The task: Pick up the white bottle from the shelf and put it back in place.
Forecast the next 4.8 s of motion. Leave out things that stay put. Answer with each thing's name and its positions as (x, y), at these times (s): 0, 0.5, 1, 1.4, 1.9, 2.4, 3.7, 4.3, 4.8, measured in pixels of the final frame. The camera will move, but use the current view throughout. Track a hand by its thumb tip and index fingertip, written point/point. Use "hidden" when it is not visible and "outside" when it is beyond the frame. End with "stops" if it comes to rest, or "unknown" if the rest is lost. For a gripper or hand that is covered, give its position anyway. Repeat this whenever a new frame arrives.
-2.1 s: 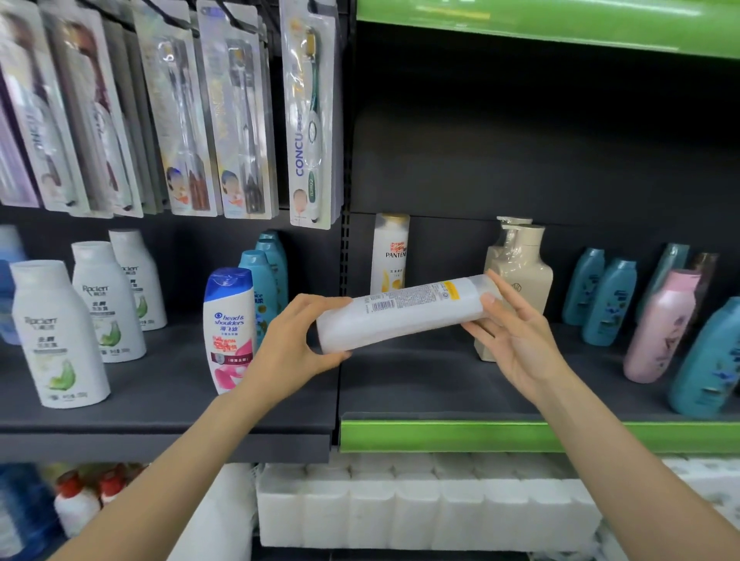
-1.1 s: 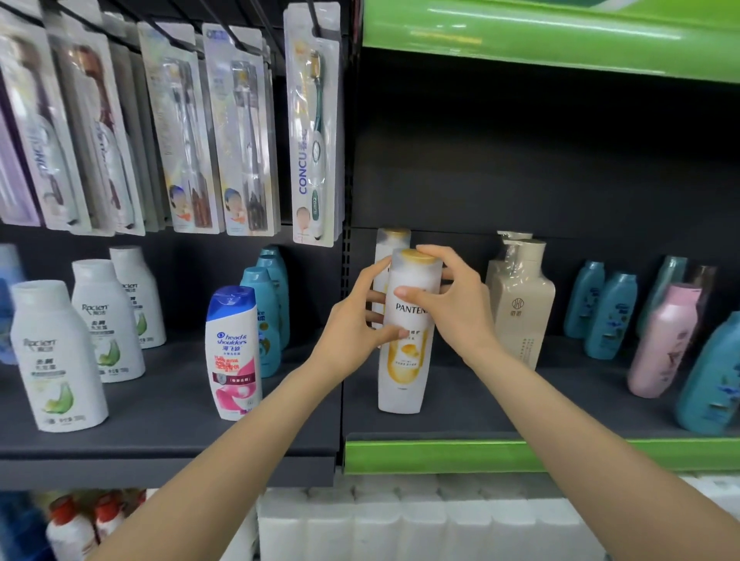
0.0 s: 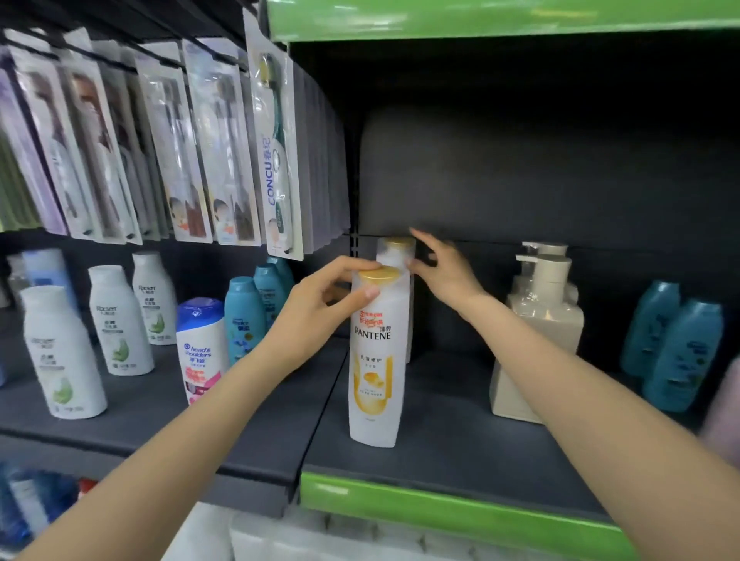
white Pantene bottle: (378, 357) (380, 357) (379, 358) (366, 369) (366, 369) (366, 369) (366, 369) (366, 369) (367, 360)
white Pantene bottle: (398, 289) (428, 303) (487, 385) (406, 533) hidden hidden hidden (442, 422) (422, 339)
left hand: (376, 287)/(381, 269) (377, 289)/(382, 270) (376, 290)/(377, 256) (396, 342)/(399, 291) outside outside outside (374, 325)/(375, 269) (377, 318)/(388, 271)
right hand: (404, 257)/(410, 225) (396, 261)/(411, 252) (455, 290)/(473, 283) (502, 332)/(527, 325) outside unknown

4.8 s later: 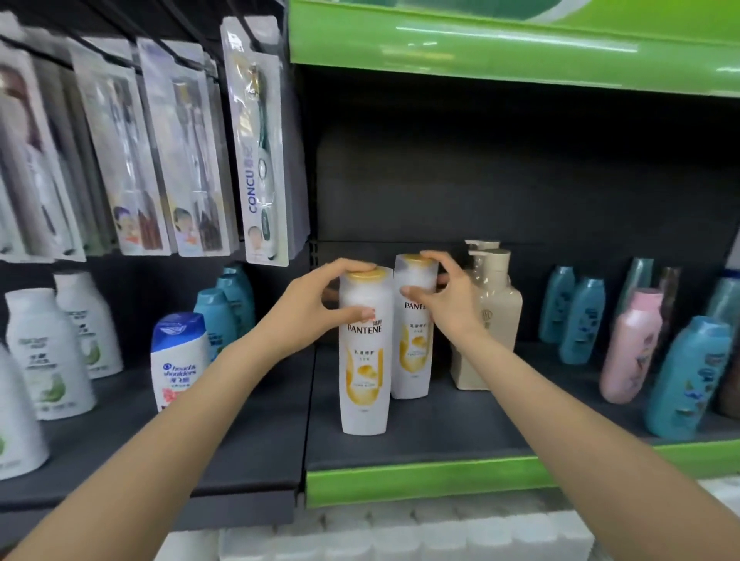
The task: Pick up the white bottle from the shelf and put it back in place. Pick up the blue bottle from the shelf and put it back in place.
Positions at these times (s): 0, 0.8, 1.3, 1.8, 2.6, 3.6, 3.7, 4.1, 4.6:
white Pantene bottle: (413, 326) (393, 304) (391, 297) (399, 300) (154, 317) stops
Head & Shoulders bottle with blue cap: (180, 368) (180, 368) (180, 368) (180, 368) (189, 384) (178, 356) (180, 353) (176, 351) (167, 353)
left hand: (373, 312)/(377, 269) (374, 309)/(374, 271) (373, 310)/(375, 269) (376, 311)/(373, 258) (176, 377)/(164, 337) (106, 385)/(111, 346) (104, 384)/(112, 342) (85, 398)/(97, 343) (83, 403)/(101, 350)
right hand: (397, 290)/(415, 254) (369, 278)/(380, 246) (367, 272)/(378, 242) (391, 272)/(392, 245) (262, 358)/(250, 330) (196, 327)/(201, 322) (203, 329)/(205, 326) (206, 340)/(224, 307) (206, 333)/(219, 310)

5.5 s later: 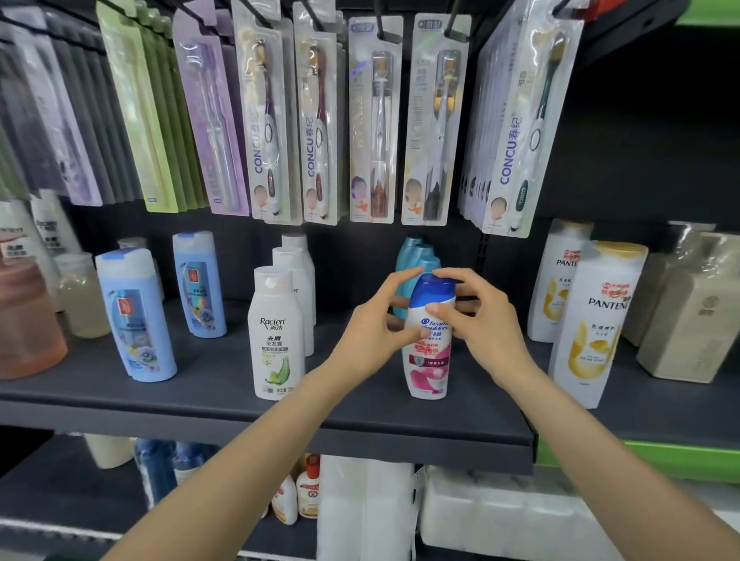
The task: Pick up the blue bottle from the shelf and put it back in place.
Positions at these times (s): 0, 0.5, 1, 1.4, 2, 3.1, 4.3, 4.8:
teal blue shampoo bottle: (423, 268) (423, 268) (440, 302) (470, 332) (448, 292) (409, 252) (453, 258) (440, 304)
left hand: (428, 328)/(424, 269) (419, 327)/(414, 273) (420, 327)/(416, 273) (420, 329)/(415, 269) (410, 303)/(413, 275) (358, 285)/(367, 231) (408, 295)/(403, 270) (415, 310)/(419, 274)
right hand: (430, 306)/(432, 273) (455, 266)/(447, 249) (432, 276)/(430, 256) (470, 281)/(467, 256) (498, 242)/(491, 226) (471, 244)/(465, 208) (461, 237)/(470, 201) (434, 285)/(438, 256)

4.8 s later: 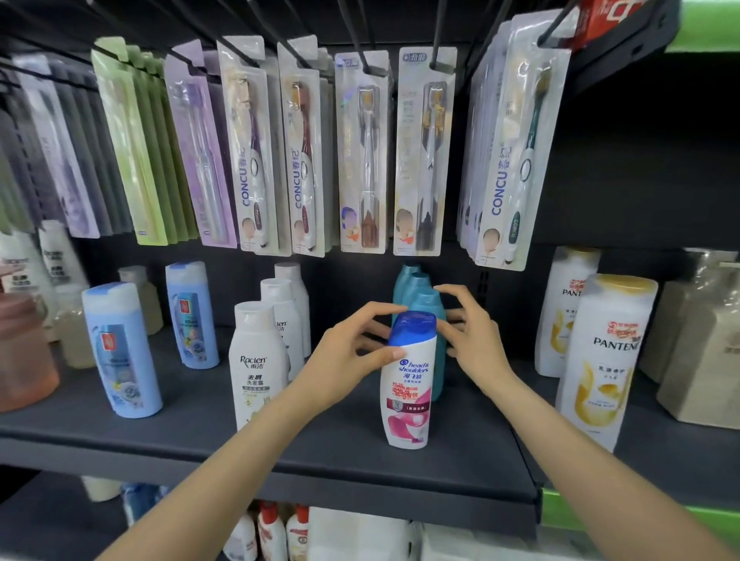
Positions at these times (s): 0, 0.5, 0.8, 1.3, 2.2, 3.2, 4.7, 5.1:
teal blue shampoo bottle: (432, 340) (428, 323) stops
teal blue shampoo bottle: (416, 286) (416, 286) (416, 286) (437, 318) (493, 372) (374, 421) (452, 398) (476, 360)
left hand: (402, 349)/(407, 310) (382, 299)/(393, 286) (422, 304)/(425, 284) (422, 309)/(424, 288) (418, 289)/(423, 276) (307, 485)/(319, 383) (355, 363)/(371, 356) (385, 301)/(393, 293)
right hand: (427, 318)/(431, 287) (442, 299)/(440, 283) (433, 288)/(432, 262) (432, 294)/(431, 275) (496, 305)/(492, 282) (422, 393)/(441, 355) (471, 355)/(496, 304) (471, 335)/(485, 303)

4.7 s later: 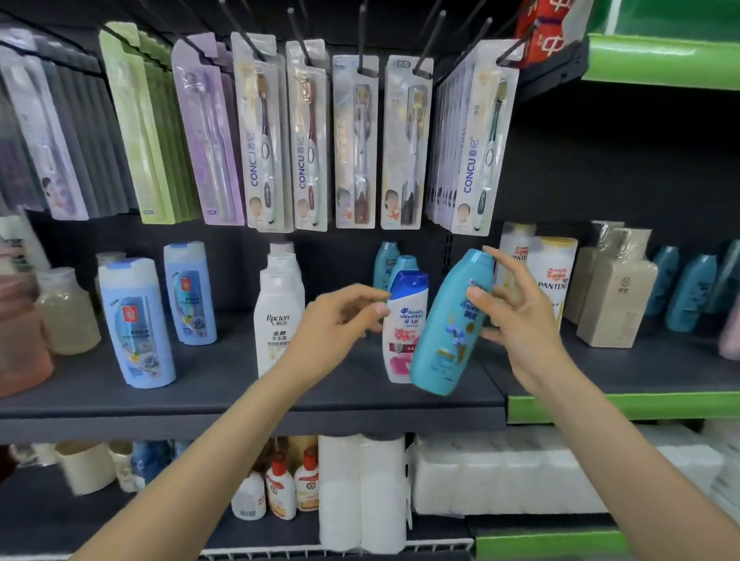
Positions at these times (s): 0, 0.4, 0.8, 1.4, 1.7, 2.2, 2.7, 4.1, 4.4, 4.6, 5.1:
teal blue shampoo bottle: (452, 323) (455, 308) (425, 290) (404, 262) stops
teal blue shampoo bottle: (385, 266) (385, 266) (385, 266) (385, 266) (385, 266) (390, 254) (409, 278) (444, 370) (415, 389) (405, 401) (417, 410)
left hand: (381, 303)/(393, 297) (382, 265)/(389, 258) (404, 270)/(402, 256) (386, 250)/(394, 244) (391, 261)/(402, 248) (391, 266)/(404, 247) (396, 260)/(401, 250) (400, 314)/(404, 306) (419, 420)/(418, 383) (399, 438)/(396, 385) (359, 467)/(364, 405)
right hand: (466, 289)/(481, 251) (450, 289)/(459, 264) (417, 276)/(423, 256) (418, 255)/(410, 248) (410, 252)/(403, 237) (401, 247)/(401, 241) (418, 249)/(421, 242) (452, 296)/(453, 292) (457, 329)/(450, 330) (448, 358)/(436, 355) (476, 388)/(462, 391)

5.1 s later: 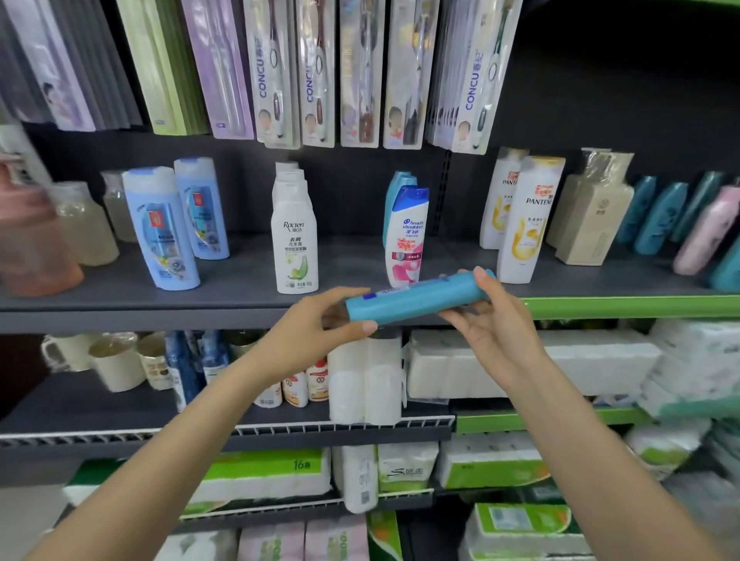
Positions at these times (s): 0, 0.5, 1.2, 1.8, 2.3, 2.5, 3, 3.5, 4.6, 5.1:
teal blue shampoo bottle: (419, 298) (384, 304) (395, 269) (459, 218) (442, 210) (429, 207) (420, 203) (408, 196) (394, 174) (394, 174)
left hand: (377, 325)/(376, 287) (341, 334)/(342, 279) (352, 284)/(373, 314) (392, 182)/(400, 186) (384, 170)/(390, 173) (397, 162)/(400, 170) (398, 167)/(405, 167) (398, 168)/(404, 167) (371, 179)/(378, 172) (273, 205)/(264, 178)
right hand: (470, 271)/(458, 275) (440, 304)/(432, 280) (420, 257)/(441, 224) (473, 195)/(482, 169) (441, 202)/(447, 183) (432, 198)/(437, 180) (418, 180)/(418, 165) (407, 180)/(403, 165) (450, 185)/(440, 179) (347, 226)/(343, 202)

